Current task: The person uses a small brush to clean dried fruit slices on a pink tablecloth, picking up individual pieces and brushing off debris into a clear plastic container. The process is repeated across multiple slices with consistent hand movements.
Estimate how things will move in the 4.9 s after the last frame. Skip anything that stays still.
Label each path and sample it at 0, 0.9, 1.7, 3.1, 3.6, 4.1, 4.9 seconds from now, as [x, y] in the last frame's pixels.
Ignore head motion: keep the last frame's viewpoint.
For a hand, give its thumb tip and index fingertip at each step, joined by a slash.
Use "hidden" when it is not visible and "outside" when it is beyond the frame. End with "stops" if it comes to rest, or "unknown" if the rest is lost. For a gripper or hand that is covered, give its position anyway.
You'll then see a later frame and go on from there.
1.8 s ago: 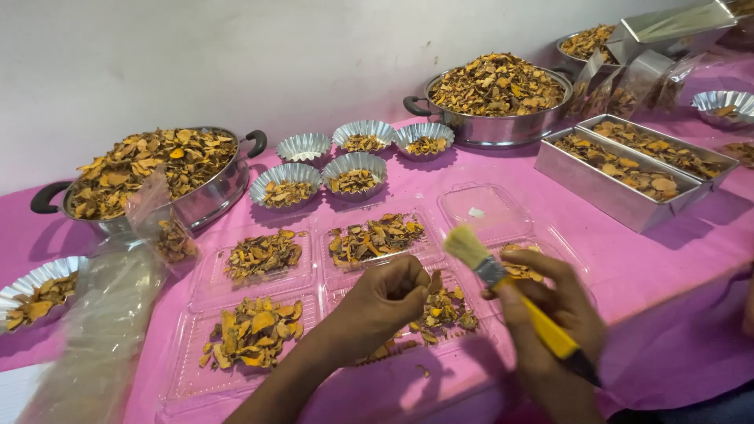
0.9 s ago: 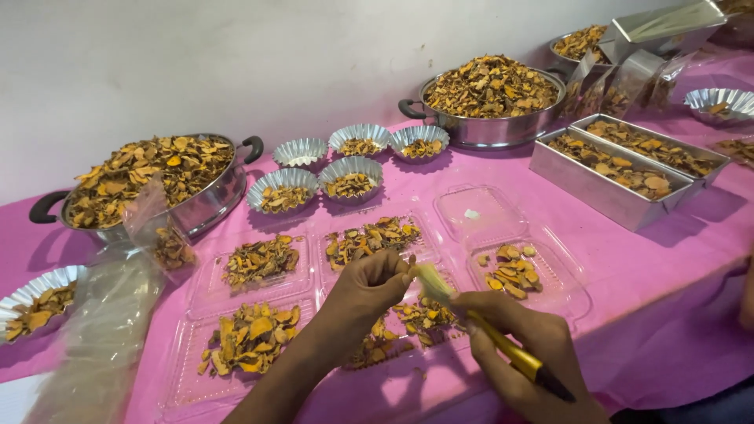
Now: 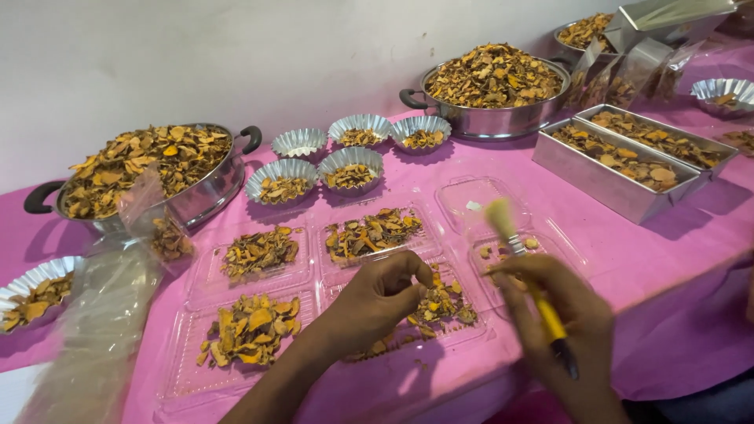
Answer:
small yellow-handled brush: [533, 289] [480, 282] [493, 279] [487, 330] [505, 319] [533, 337] [490, 313]
small dried fruit slice: hidden hidden [432, 283] [425, 278] [430, 278] [425, 267] [441, 291]
left hand: [426, 287]/[429, 291] [408, 319]/[407, 316] [430, 288]/[427, 300] [427, 285]/[416, 292] [428, 284]/[415, 291] [422, 276]/[417, 284] [441, 297]/[442, 309]
right hand: [502, 282]/[500, 272] [484, 322]/[466, 319] [442, 299]/[441, 285] [489, 329]/[463, 316] [488, 330]/[467, 304] [500, 321]/[502, 320] [451, 301]/[443, 284]

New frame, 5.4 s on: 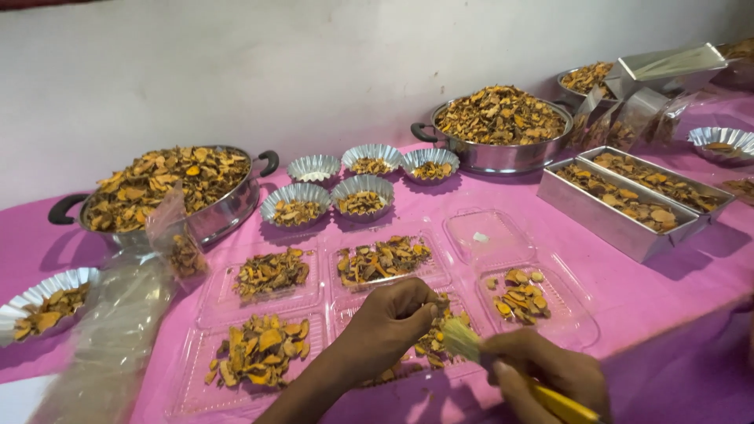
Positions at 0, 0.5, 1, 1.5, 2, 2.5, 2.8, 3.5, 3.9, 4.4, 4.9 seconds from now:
small yellow-handled brush: [536, 387] [501, 345] [546, 348] [589, 351] [482, 325] [496, 302] [472, 312] [483, 307] [469, 313] [480, 306] [418, 348]
small dried fruit slice: [442, 303] [455, 319] hidden hidden hidden hidden hidden hidden hidden hidden hidden
left hand: [436, 307]/[426, 322] [448, 319]/[451, 329] [387, 292]/[388, 288] [409, 322]/[404, 313] [414, 345]/[412, 348] [419, 331]/[421, 324] [413, 334]/[412, 339] [426, 323]/[429, 316] [426, 327]/[426, 329] [432, 311]/[430, 321] [361, 257]/[365, 267]
right hand: [501, 361]/[481, 353] [465, 329]/[461, 318] [669, 340]/[644, 330] [538, 350]/[532, 310] [485, 364]/[443, 338] [460, 324]/[456, 318] [431, 349]/[418, 316] [455, 328]/[443, 323] [446, 336]/[436, 331] [434, 308]/[429, 298] [390, 362]/[363, 349]

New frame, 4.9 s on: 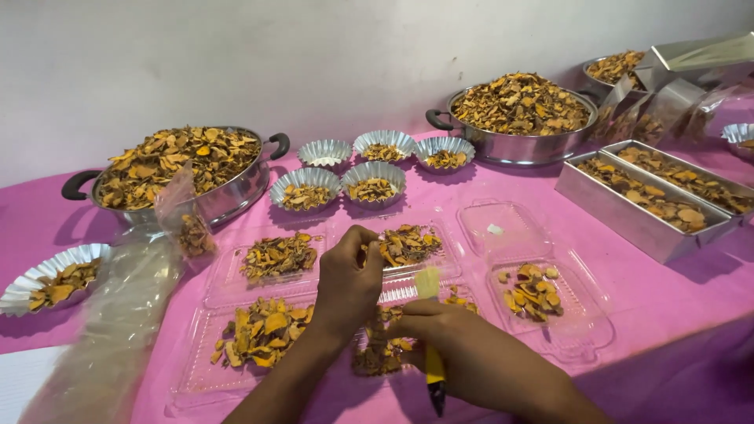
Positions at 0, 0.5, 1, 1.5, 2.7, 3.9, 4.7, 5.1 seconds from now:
small yellow-handled brush: [432, 342] [437, 320] [439, 309] [435, 310] [543, 358] [499, 339] [499, 345] [568, 351]
small dark dried slice: hidden hidden hidden hidden [443, 290] [451, 306] [449, 308] [445, 299]
left hand: [376, 247]/[380, 257] [389, 259]/[389, 269] [387, 257]/[389, 268] [392, 259]/[395, 270] [440, 293]/[433, 306] [449, 307]/[456, 312] [449, 314]/[448, 324] [442, 301]/[429, 318]
right hand: [403, 354]/[376, 340] [425, 337]/[401, 339] [440, 328]/[400, 317] [421, 337]/[413, 318] [523, 312]/[481, 324] [461, 314]/[455, 303] [457, 322]/[454, 316] [517, 308]/[520, 290]

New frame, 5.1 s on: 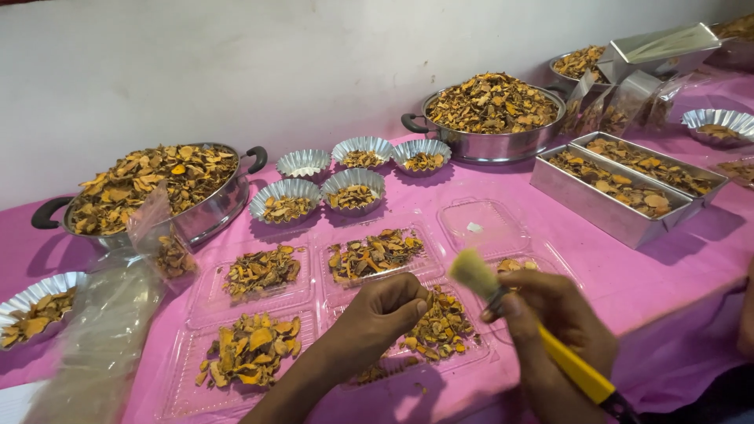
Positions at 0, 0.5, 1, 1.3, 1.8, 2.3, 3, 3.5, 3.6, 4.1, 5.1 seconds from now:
small yellow-handled brush: [544, 338] [529, 358] [512, 325] [549, 311] [493, 340] [486, 342] [505, 364] [529, 353] [506, 353] [525, 364] [484, 351]
small dried fruit slice: hidden hidden hidden hidden [438, 305] [437, 314] [427, 298] [427, 294] [426, 294] [428, 296] [438, 306]
left hand: [426, 301]/[414, 318] [423, 301]/[420, 314] [430, 322]/[435, 320] [418, 338]/[414, 340] [433, 309]/[430, 317] [435, 317]/[435, 322] [428, 302]/[420, 314] [424, 297]/[420, 311] [425, 295]/[417, 311] [422, 297]/[416, 310] [432, 309]/[438, 324]
right hand: [495, 301]/[497, 284] [482, 318]/[468, 336] [476, 305]/[469, 290] [511, 282]/[495, 266] [452, 318]/[446, 308] [442, 318]/[444, 328] [469, 340]/[465, 328] [485, 325]/[482, 312] [467, 332]/[463, 317] [475, 332]/[466, 332] [447, 327]/[443, 314]

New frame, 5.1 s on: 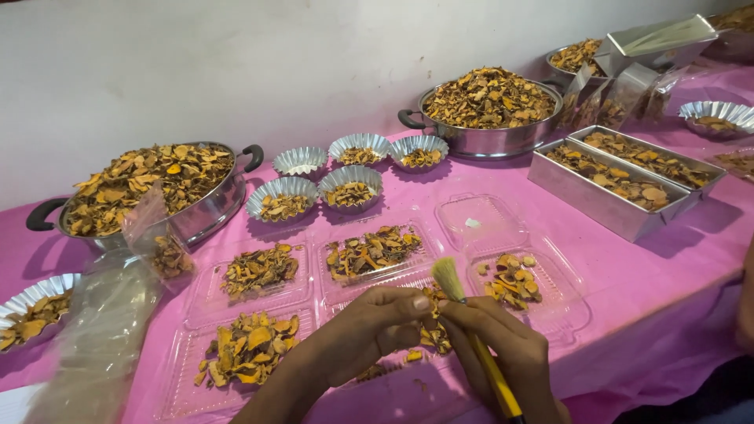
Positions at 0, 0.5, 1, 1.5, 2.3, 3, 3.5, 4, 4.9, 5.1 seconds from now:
small yellow-handled brush: [481, 346] [513, 338] [510, 371] [492, 344] [530, 309] [466, 297] [452, 297] [471, 287] [473, 303] [467, 309]
left hand: [428, 305]/[435, 320] [428, 307]/[420, 316] [424, 301]/[426, 309] [434, 312]/[451, 323] [403, 294]/[413, 296] [406, 298]/[412, 306] [409, 300]/[413, 309] [419, 289]/[424, 295] [421, 291]/[418, 304] [419, 291]/[413, 305]
right hand: [443, 323]/[439, 310] [475, 328]/[488, 291] [467, 358]/[461, 347] [448, 317]/[450, 313] [506, 293]/[471, 271] [443, 302]/[438, 307] [445, 307]/[436, 314] [421, 282]/[427, 284] [422, 288]/[426, 291] [424, 288]/[426, 283]

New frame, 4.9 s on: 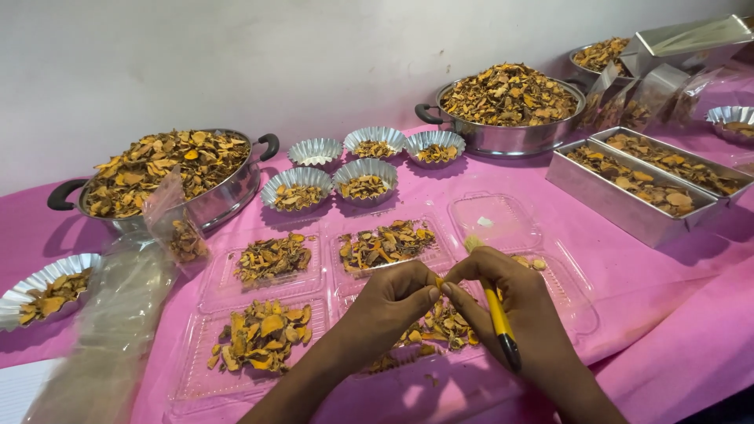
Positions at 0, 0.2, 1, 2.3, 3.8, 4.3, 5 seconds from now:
small yellow-handled brush: [495, 304] [489, 310] [502, 352] [496, 335] [527, 378] [531, 342] [565, 338]
thin orange dried slice: [439, 283] [437, 283] [429, 279] [449, 297] [438, 306] [440, 306] hidden
left hand: [440, 289]/[436, 303] [438, 289]/[432, 303] [436, 285]/[429, 298] [441, 304]/[444, 310] [440, 311]/[435, 314] [441, 310]/[432, 314] [440, 316]/[443, 317]
right hand: [443, 286]/[447, 290] [445, 287]/[447, 282] [458, 311]/[467, 329] [453, 311]/[447, 298] [483, 360]/[482, 353] [492, 328]/[478, 312] [511, 308]/[515, 303]

